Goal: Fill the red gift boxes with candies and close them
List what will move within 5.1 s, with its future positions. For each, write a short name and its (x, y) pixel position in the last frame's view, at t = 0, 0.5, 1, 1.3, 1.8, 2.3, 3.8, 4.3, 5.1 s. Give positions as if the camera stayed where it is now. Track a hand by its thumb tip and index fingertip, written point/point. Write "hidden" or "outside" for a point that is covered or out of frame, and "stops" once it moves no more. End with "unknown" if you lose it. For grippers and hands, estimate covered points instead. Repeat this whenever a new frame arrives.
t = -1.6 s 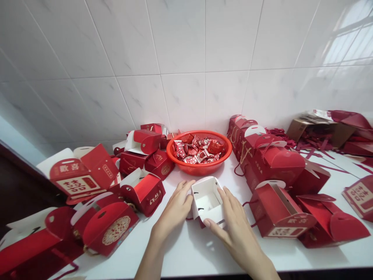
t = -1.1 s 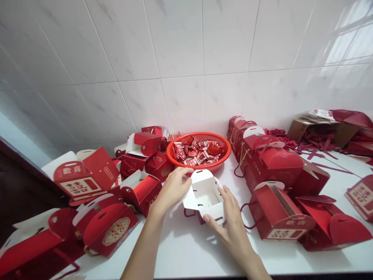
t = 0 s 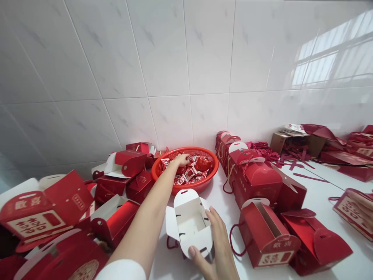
handful of red wrapped candies: hidden hidden (185, 146) (184, 153) (181, 156) hidden (185, 149) (189, 197) (192, 212)
left hand: (192, 157)/(190, 154) (193, 152)/(192, 150) (185, 143)/(186, 144) (187, 148)/(187, 150) (185, 151)/(185, 151) unknown

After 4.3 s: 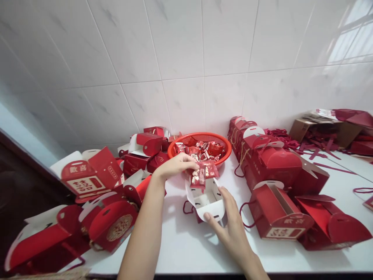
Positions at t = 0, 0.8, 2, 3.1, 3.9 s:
red gift box with dark red cord: (206, 200) (208, 201) (206, 198) (204, 199) (211, 208)
handful of red wrapped candies: (203, 173) (206, 186) (205, 197) hidden hidden
left hand: (201, 168)/(194, 174) (201, 191)/(199, 198) (203, 191)/(206, 192) (203, 197)/(199, 178) (210, 207)/(208, 194)
right hand: (209, 211)/(218, 188) (209, 210)/(218, 187) (207, 219)/(223, 186) (209, 222)/(216, 193) (218, 205)/(226, 188)

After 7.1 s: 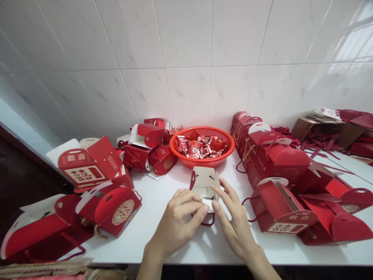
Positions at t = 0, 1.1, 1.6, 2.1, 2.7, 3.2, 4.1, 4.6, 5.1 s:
small red gift box with gold lettering: (205, 191) (206, 201) (206, 201) (208, 202) (207, 200) stops
handful of red and white wrapped candies: hidden hidden hidden hidden hidden hidden (198, 138) (202, 141) (209, 149)
left hand: (206, 206)/(209, 216) (196, 187)/(198, 184) (194, 165)/(194, 163) (203, 159)/(200, 156) (208, 151)/(209, 146) (202, 141)/(204, 134) (194, 138)/(195, 132) (195, 141)/(196, 135) (206, 150)/(208, 146)
right hand: (213, 203)/(210, 187) (215, 209)/(223, 180) (213, 209)/(220, 183) (214, 214)/(219, 189) (213, 213)/(216, 190) (213, 213)/(218, 189) (213, 212)/(219, 187) (213, 212)/(223, 185) (214, 210)/(226, 183)

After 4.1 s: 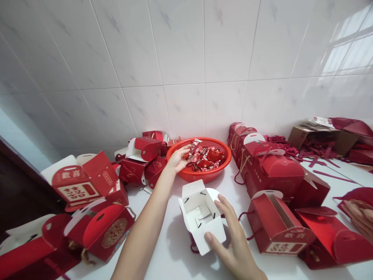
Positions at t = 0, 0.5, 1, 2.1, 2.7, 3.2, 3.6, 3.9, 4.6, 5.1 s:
handful of red and white wrapped candies: (195, 150) (198, 153) (204, 162) (202, 206) (199, 219) (199, 219) (199, 219) (199, 219) hidden hidden
left hand: (190, 150)/(191, 145) (191, 153)/(193, 148) (200, 164)/(203, 159) (200, 197)/(206, 186) (202, 202)/(216, 199) (180, 198)/(179, 181) (187, 200)/(189, 184) (177, 215)/(186, 188) (187, 237)/(199, 203) (202, 214)/(198, 192)
right hand: (210, 230)/(216, 201) (211, 229)/(220, 199) (210, 228)/(223, 196) (210, 230)/(222, 197) (210, 231)/(221, 197) (212, 231)/(229, 195) (210, 238)/(218, 201) (210, 254)/(218, 203) (207, 206)/(220, 185) (215, 208)/(206, 204)

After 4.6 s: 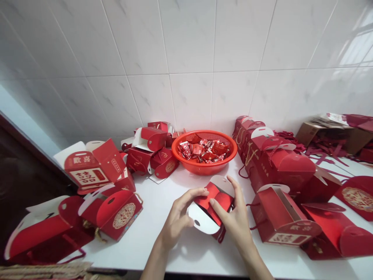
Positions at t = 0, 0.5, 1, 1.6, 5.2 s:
red gift box with round gold emblem: (112, 211) (112, 211) (112, 211) (112, 211) (137, 199)
left hand: (193, 222)/(205, 193) (207, 203)/(203, 182) (206, 203)/(212, 192) (208, 203)/(209, 198) (144, 201)/(137, 187)
right hand: (213, 196)/(226, 176) (221, 198)/(211, 193) (214, 218)/(228, 194) (219, 222)/(235, 199) (219, 215)/(212, 212)

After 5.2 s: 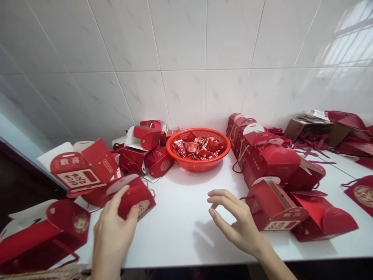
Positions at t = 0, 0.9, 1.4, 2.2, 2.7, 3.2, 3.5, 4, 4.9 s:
red gift box with round gold emblem: (132, 199) (208, 189) (210, 193) (202, 193) (207, 188) stops
left hand: (139, 201)/(131, 187) (212, 195)/(215, 203) (203, 184)/(208, 181) (192, 189)/(190, 172) (197, 155)/(199, 153) (208, 161)/(206, 159) (208, 158)/(205, 159) (207, 146)/(206, 146) (206, 149)/(203, 148)
right hand: (214, 209)/(207, 206) (212, 195)/(210, 185) (213, 196)/(221, 176) (208, 203)/(214, 179) (211, 200)/(216, 178) (210, 201)/(214, 181) unknown

